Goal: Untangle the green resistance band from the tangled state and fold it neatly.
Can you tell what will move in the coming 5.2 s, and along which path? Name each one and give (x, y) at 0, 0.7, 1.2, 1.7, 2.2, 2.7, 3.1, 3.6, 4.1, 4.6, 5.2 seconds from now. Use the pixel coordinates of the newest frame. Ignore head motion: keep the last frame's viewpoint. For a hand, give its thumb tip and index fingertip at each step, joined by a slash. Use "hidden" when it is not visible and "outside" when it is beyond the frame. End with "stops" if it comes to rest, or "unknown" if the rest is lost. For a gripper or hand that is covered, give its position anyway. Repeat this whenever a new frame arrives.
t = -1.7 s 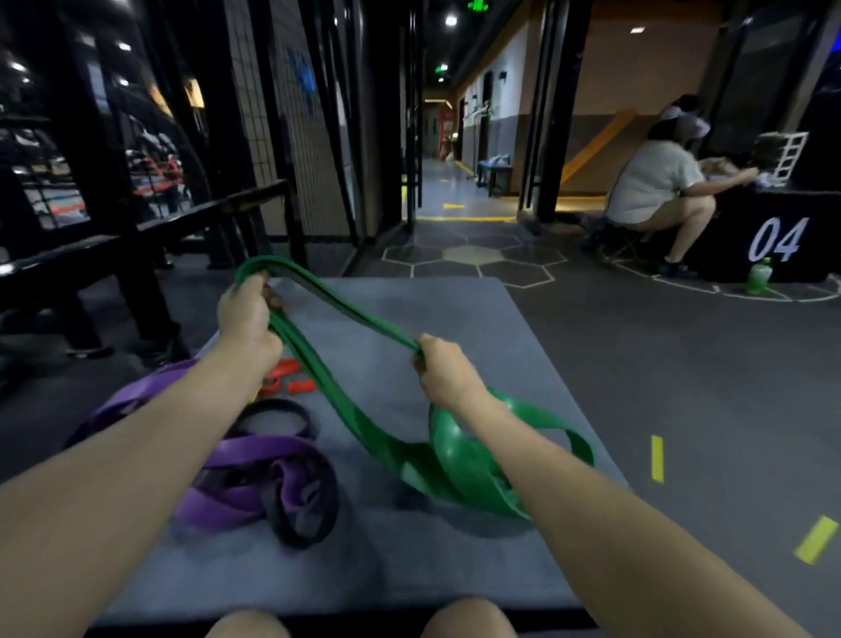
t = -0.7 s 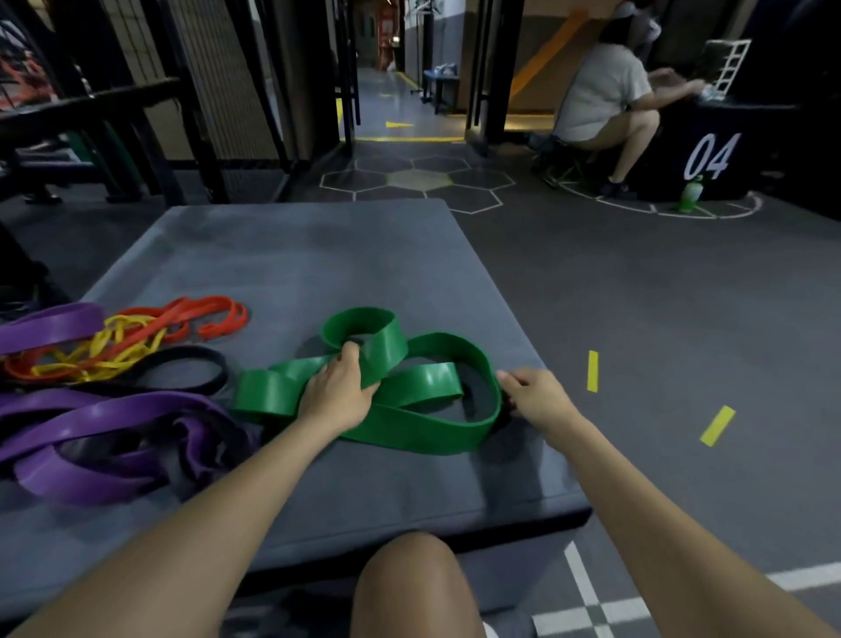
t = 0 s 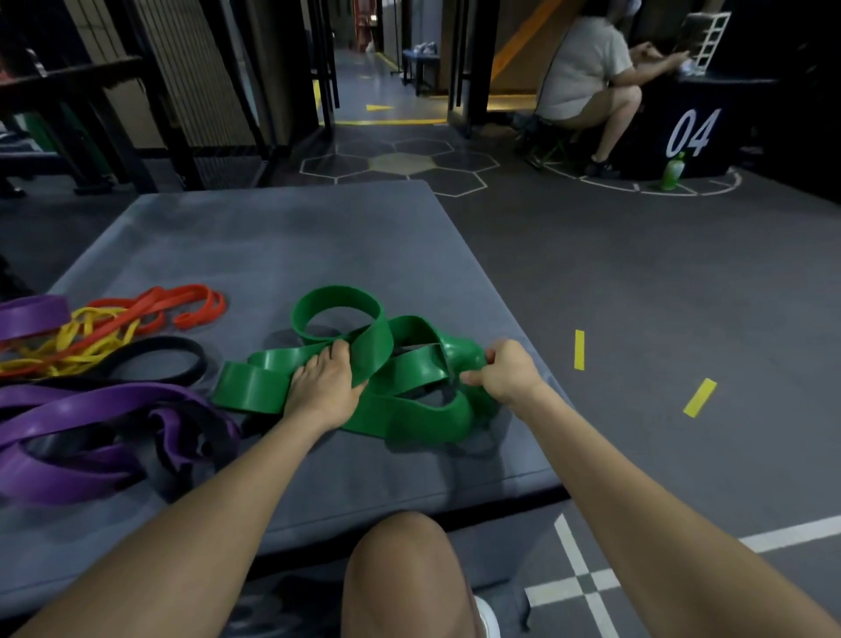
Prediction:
green resistance band: (378, 371) (361, 317) (330, 281) (333, 238) (379, 58) (275, 122) (217, 120) (338, 114) (329, 136) (354, 132) (311, 73)
left hand: (365, 372)/(342, 346) (300, 200)/(273, 193) (212, 91)/(197, 95) outside outside outside outside outside outside (388, 49)/outside (281, 113)/(297, 88)
right hand: (467, 378)/(487, 371) (519, 328)/(520, 325) (483, 319)/(474, 317) (251, 12)/outside outside outside outside outside outside outside outside

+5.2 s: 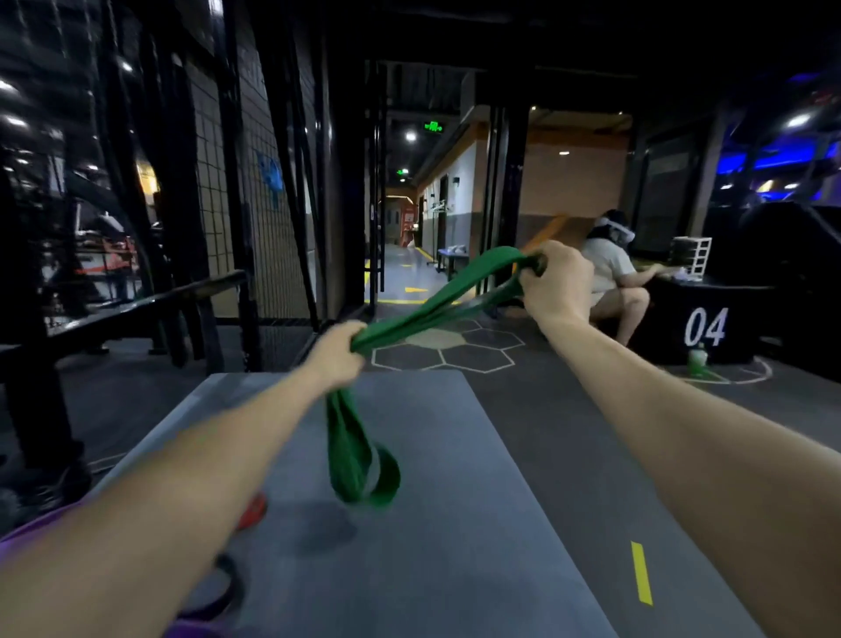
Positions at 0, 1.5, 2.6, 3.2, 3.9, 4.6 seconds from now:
green resistance band: (388, 334) (387, 466) (367, 467) (393, 467) (362, 472) (382, 470)
left hand: (358, 357)/(373, 337) (379, 476)/(386, 457) (260, 401)/(241, 397) (247, 457)/(242, 450) (241, 453)/(241, 445) (276, 479)/(292, 438)
right hand: (531, 266)/(528, 257) (396, 473)/(390, 470) (381, 472)/(392, 466) (330, 472)/(342, 445) (300, 465)/(311, 442) (303, 486)/(314, 463)

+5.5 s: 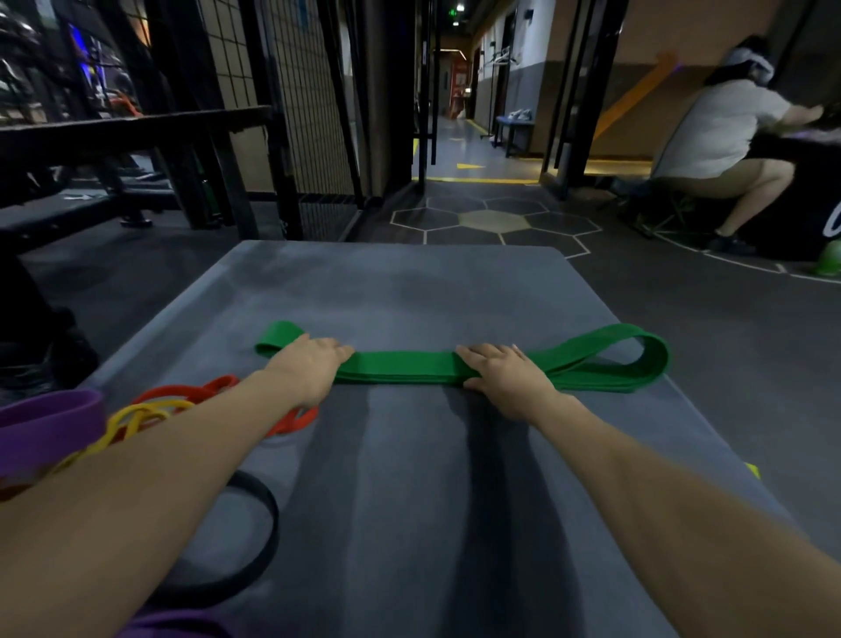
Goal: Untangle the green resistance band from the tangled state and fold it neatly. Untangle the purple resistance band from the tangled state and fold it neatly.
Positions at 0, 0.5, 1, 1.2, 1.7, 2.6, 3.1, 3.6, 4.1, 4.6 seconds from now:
green resistance band: (447, 367) (481, 373) stops
purple resistance band: (50, 428) (50, 428) (50, 428) (97, 632) (77, 523) (167, 590) (272, 601) (284, 590) (365, 586) (307, 553)
left hand: (328, 370)/(353, 336) (279, 394)/(305, 347) outside outside outside outside (208, 613)/(191, 459) (69, 464)/(79, 504) (345, 630)/(344, 560) (252, 626)/(256, 553)
right hand: (463, 376)/(457, 338) (399, 403)/(403, 361) outside/(143, 553) outside/(116, 627) (248, 476)/(221, 483) outside outside (519, 527)/(471, 479) (597, 589)/(525, 531) (339, 588)/(342, 515)

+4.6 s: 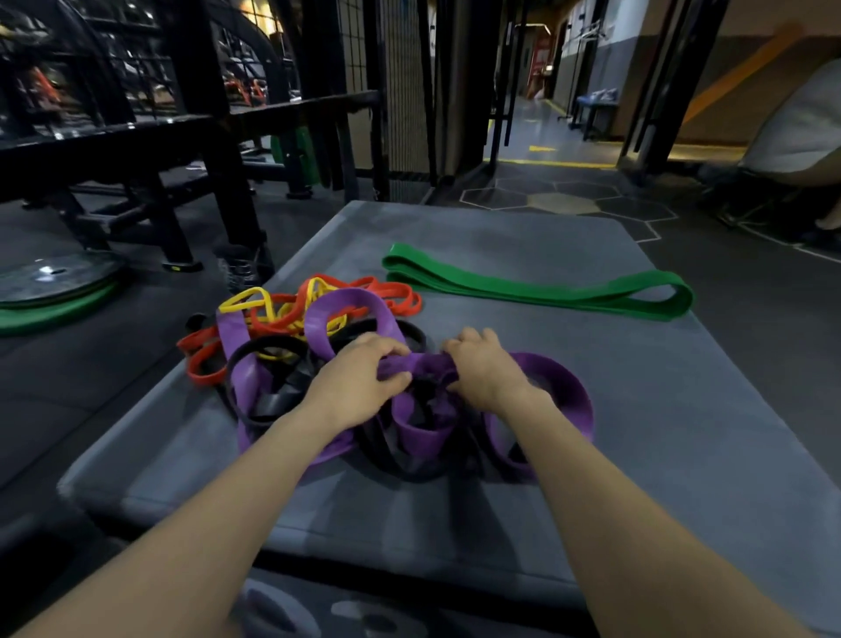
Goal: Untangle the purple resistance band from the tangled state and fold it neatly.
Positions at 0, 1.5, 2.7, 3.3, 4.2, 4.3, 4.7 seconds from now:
purple resistance band: (420, 375) (456, 337) (380, 325) (416, 340) (523, 383) (518, 407) (502, 385)
black resistance band: (296, 381) (312, 369) (285, 297) (328, 345) (244, 348) (244, 348) (258, 320)
left hand: (409, 372)/(407, 346) (304, 289)/(324, 302) (249, 263)/(239, 278) (319, 260)/(319, 234) (342, 370)/(347, 365) (340, 372)/(351, 366) (310, 338)/(288, 316)
right hand: (446, 380)/(447, 349) (571, 288)/(577, 294) (387, 325)/(413, 296) (418, 339)/(440, 316) (393, 380)/(386, 315) (378, 400)/(379, 363) (354, 335)/(358, 333)

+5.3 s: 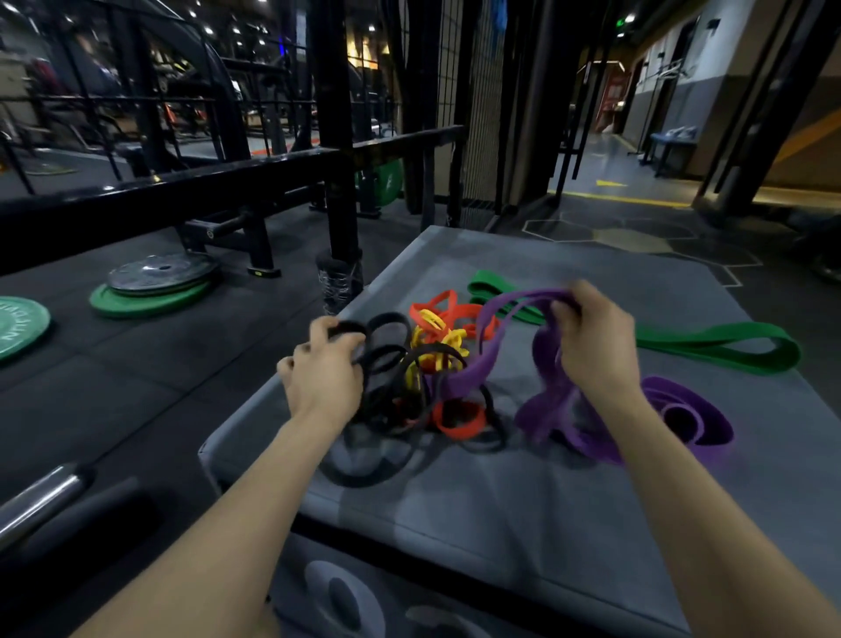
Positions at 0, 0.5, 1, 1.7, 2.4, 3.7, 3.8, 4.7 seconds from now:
purple resistance band: (559, 388) (569, 387) (631, 425) (564, 435) (557, 419) (573, 416) (572, 414) (572, 408)
black resistance band: (381, 388) (360, 379) (360, 379) (360, 372) (376, 330) (386, 389) (390, 385) (365, 402)
red resistance band: (444, 339) (444, 339) (444, 339) (444, 339) (444, 339) (472, 317) (472, 316) (426, 339)
yellow resistance band: (434, 347) (434, 347) (434, 347) (434, 347) (434, 347) (447, 328) (446, 327) (432, 354)
left hand: (353, 360)/(359, 330) (469, 397)/(466, 358) (483, 401)/(480, 381) (470, 376)/(472, 371) (371, 227)/(394, 245) (453, 366)/(457, 329) (456, 367)/(458, 335) (395, 362)/(404, 336)
right hand: (562, 300)/(560, 307) (582, 321)/(585, 331) (509, 376)/(498, 346) (524, 387)/(519, 378) (530, 347)/(527, 345) (579, 362)/(563, 349) (582, 355)/(570, 343) (614, 373)/(603, 377)

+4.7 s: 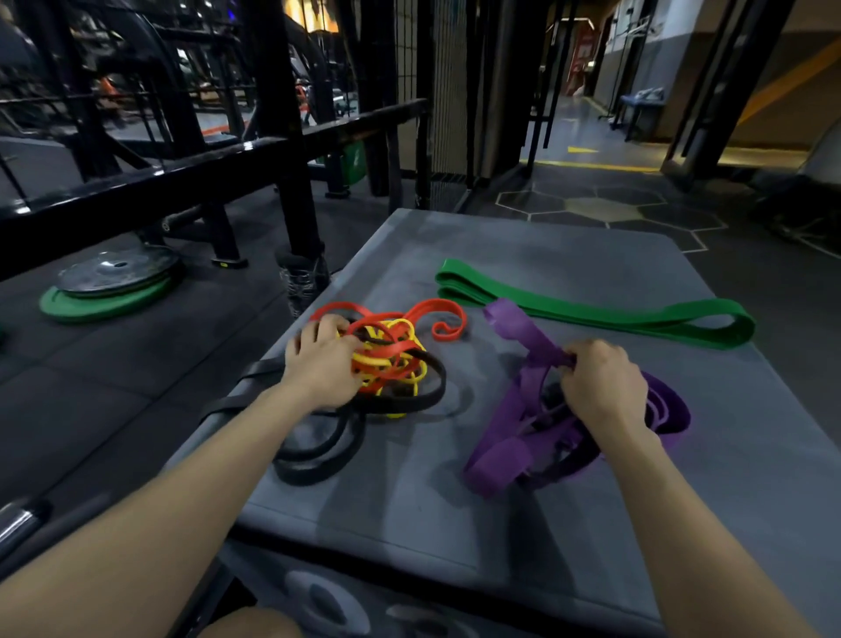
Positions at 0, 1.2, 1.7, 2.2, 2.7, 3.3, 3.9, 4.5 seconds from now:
purple resistance band: (539, 401) (575, 427) (631, 418) (640, 434) (788, 331) outside (713, 200) (730, 301)
red resistance band: (388, 345) (403, 351) stops
left hand: (359, 368)/(368, 338) (514, 375)/(511, 332) (633, 405)/(617, 358) (743, 194)/(730, 135) outside outside outside outside
right hand: (577, 365)/(567, 369) (636, 399)/(635, 400) (662, 350)/(673, 342) (795, 99)/(829, 84) outside outside (728, 13)/outside (703, 191)/(721, 192)

